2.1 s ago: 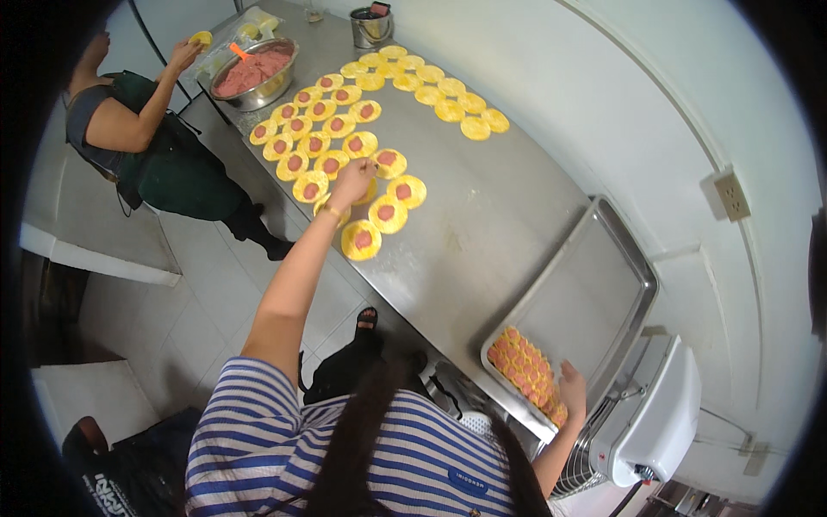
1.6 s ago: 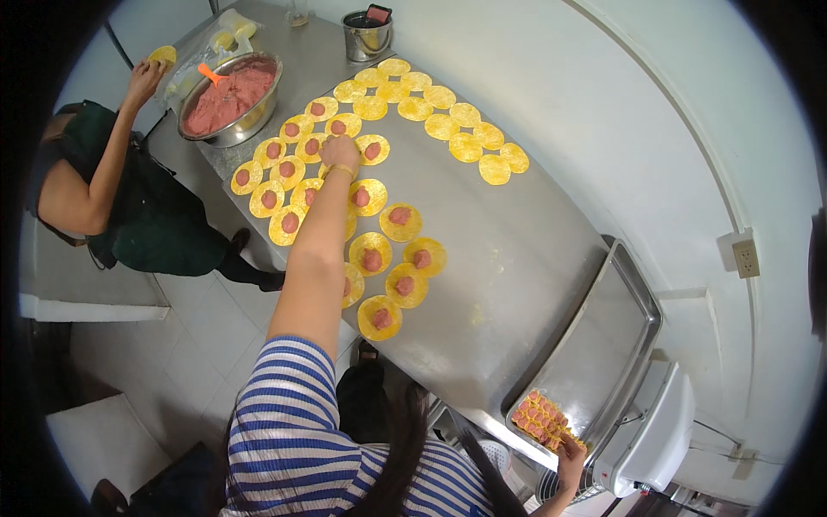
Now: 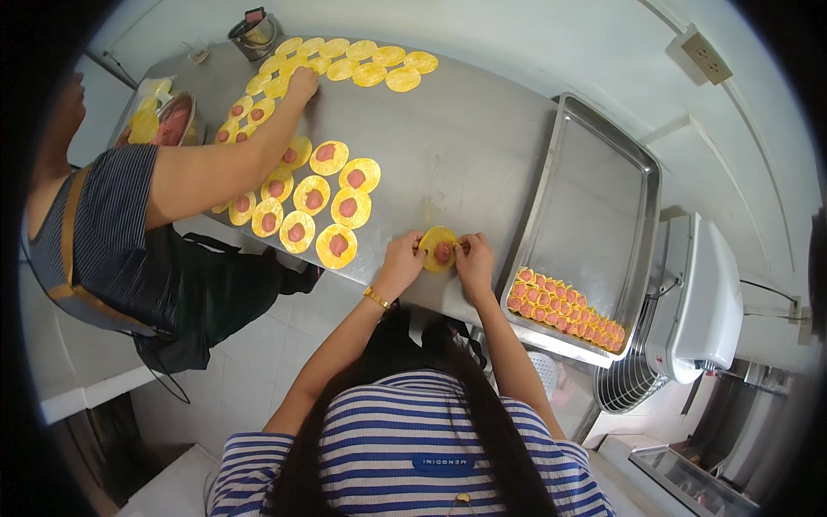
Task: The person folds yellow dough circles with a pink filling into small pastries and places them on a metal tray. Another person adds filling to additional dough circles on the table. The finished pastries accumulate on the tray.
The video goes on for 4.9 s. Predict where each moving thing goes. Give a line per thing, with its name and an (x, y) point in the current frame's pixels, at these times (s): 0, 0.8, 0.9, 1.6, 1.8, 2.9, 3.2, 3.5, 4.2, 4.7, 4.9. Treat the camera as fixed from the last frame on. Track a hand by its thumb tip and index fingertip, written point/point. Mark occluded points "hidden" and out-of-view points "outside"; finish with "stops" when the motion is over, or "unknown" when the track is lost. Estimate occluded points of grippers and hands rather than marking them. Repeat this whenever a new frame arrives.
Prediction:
yellow dough circle with pink filling: (441, 249) (444, 241) (445, 240) (454, 234) (451, 245) (455, 258) (459, 259) (463, 254) (456, 250) stops
left hand: (421, 249)/(424, 236) (433, 247)/(436, 235) (433, 243)/(436, 236) (441, 242)/(440, 230) (441, 254)/(438, 245) (453, 268)/(445, 255) (451, 266)/(444, 254) (454, 264)/(449, 252) (450, 257)/(450, 243) (449, 261)/(452, 247) (440, 251)/(444, 242)
right hand: (459, 246)/(462, 240) (454, 248)/(452, 236) (456, 244)/(455, 234) (465, 243)/(466, 228) (461, 254)/(461, 235) (466, 263)/(459, 247) (472, 262)/(464, 245) (473, 259)/(467, 243) (463, 255)/(460, 242) stops

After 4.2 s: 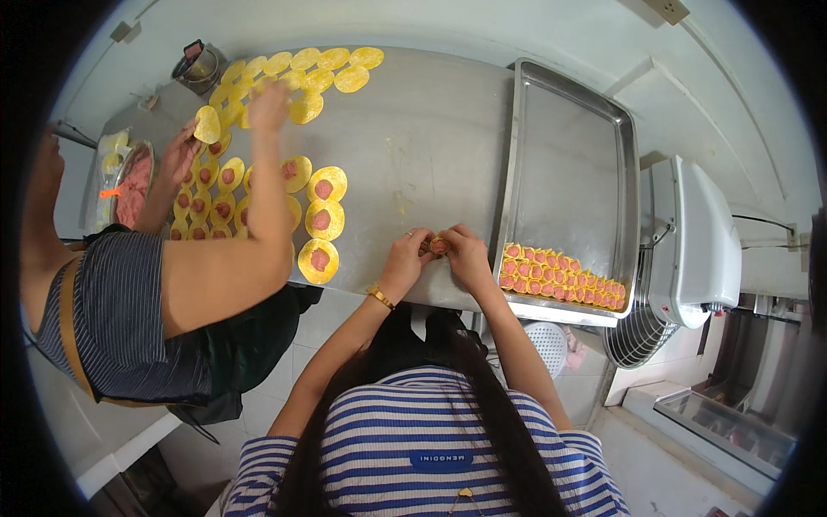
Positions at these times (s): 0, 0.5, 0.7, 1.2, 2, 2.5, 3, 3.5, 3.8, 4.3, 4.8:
yellow dough circle with pink filling: (438, 244) (444, 246) (438, 247) (437, 232) (441, 246) (431, 248) (590, 249) (579, 263) stops
left hand: (434, 252)/(432, 237) (434, 256)/(435, 241) (423, 247)/(426, 238) (425, 221)/(442, 218) (431, 256)/(434, 238) (413, 257)/(415, 244) (412, 257)/(418, 253) (430, 276)/(433, 272) (437, 285)/(438, 278) stops
right hand: (447, 247)/(441, 234) (449, 252)/(446, 231) (447, 252)/(439, 234) (444, 240)/(432, 216) (447, 250)/(441, 234) (437, 258)/(429, 244) (581, 251)/(584, 239) (578, 267)/(572, 255) (580, 266)/(571, 255) (586, 272)/(573, 254) (586, 259)/(572, 247)

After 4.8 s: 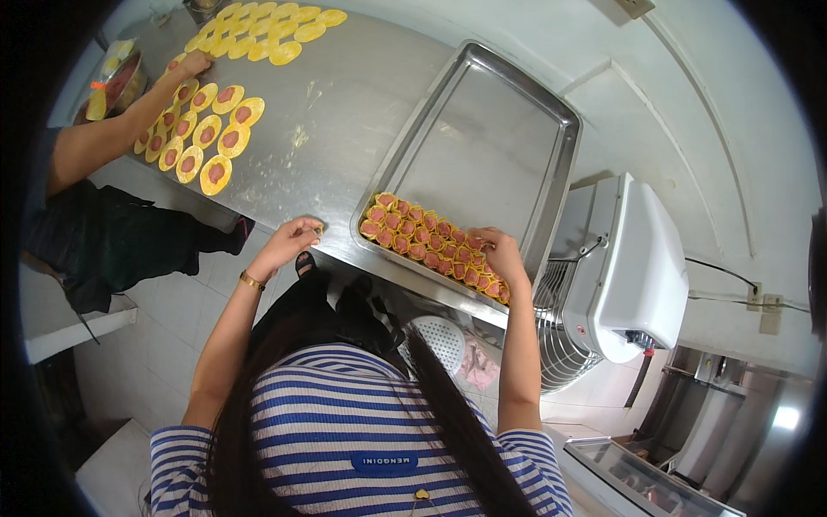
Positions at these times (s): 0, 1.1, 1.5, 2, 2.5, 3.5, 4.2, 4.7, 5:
yellow dough circle with pink filling: hidden (362, 156) (343, 174) (320, 198) (312, 206) (308, 188) (313, 204) (320, 203) (321, 204)
left hand: (315, 232)/(322, 228) (336, 148)/(336, 138) (323, 170)/(324, 163) (299, 194)/(298, 188) (291, 212)/(295, 195) (292, 192)/(291, 187) (307, 212)/(303, 200) (321, 213)/(312, 199) (320, 213)/(315, 197)
right hand: (488, 246)/(473, 229) (397, 195)/(388, 175) (343, 200)/(349, 188) (337, 207)/(344, 199) (327, 214)/(334, 206) (313, 200)/(317, 187) (325, 209)/(322, 191) (331, 205)/(324, 194) (334, 206)/(328, 195)

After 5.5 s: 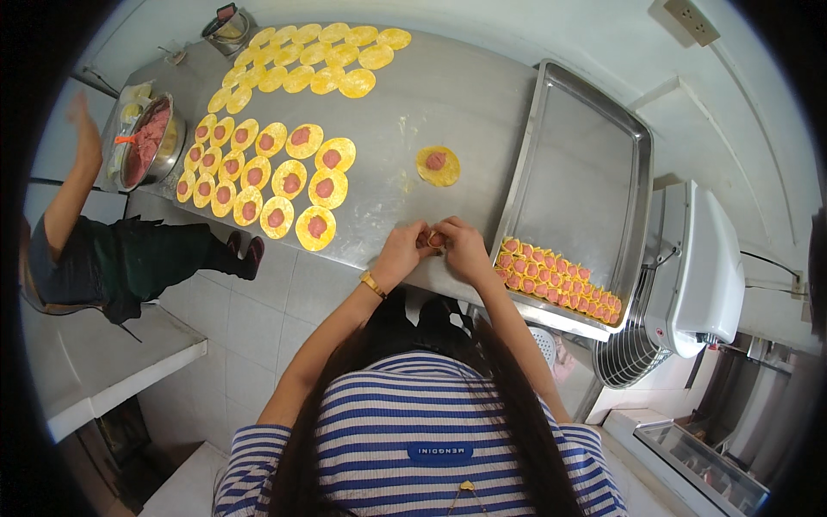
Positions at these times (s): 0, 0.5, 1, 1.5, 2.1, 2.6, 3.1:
yellow dough circle with pink filling: (434, 238) (438, 236) (436, 234) (440, 229) (593, 257) (585, 269) (584, 273)
left hand: (434, 248)/(427, 236) (432, 241)/(428, 228) (432, 243)/(430, 229) (428, 237)/(426, 229) (419, 172)/(406, 163) (412, 186)/(398, 180) (413, 188)/(400, 183)
right hand: (444, 242)/(436, 228) (452, 239)/(444, 224) (448, 239)/(442, 220) (450, 234)/(442, 215) (585, 263)/(593, 244) (585, 276)/(584, 265) (590, 278)/(579, 265)

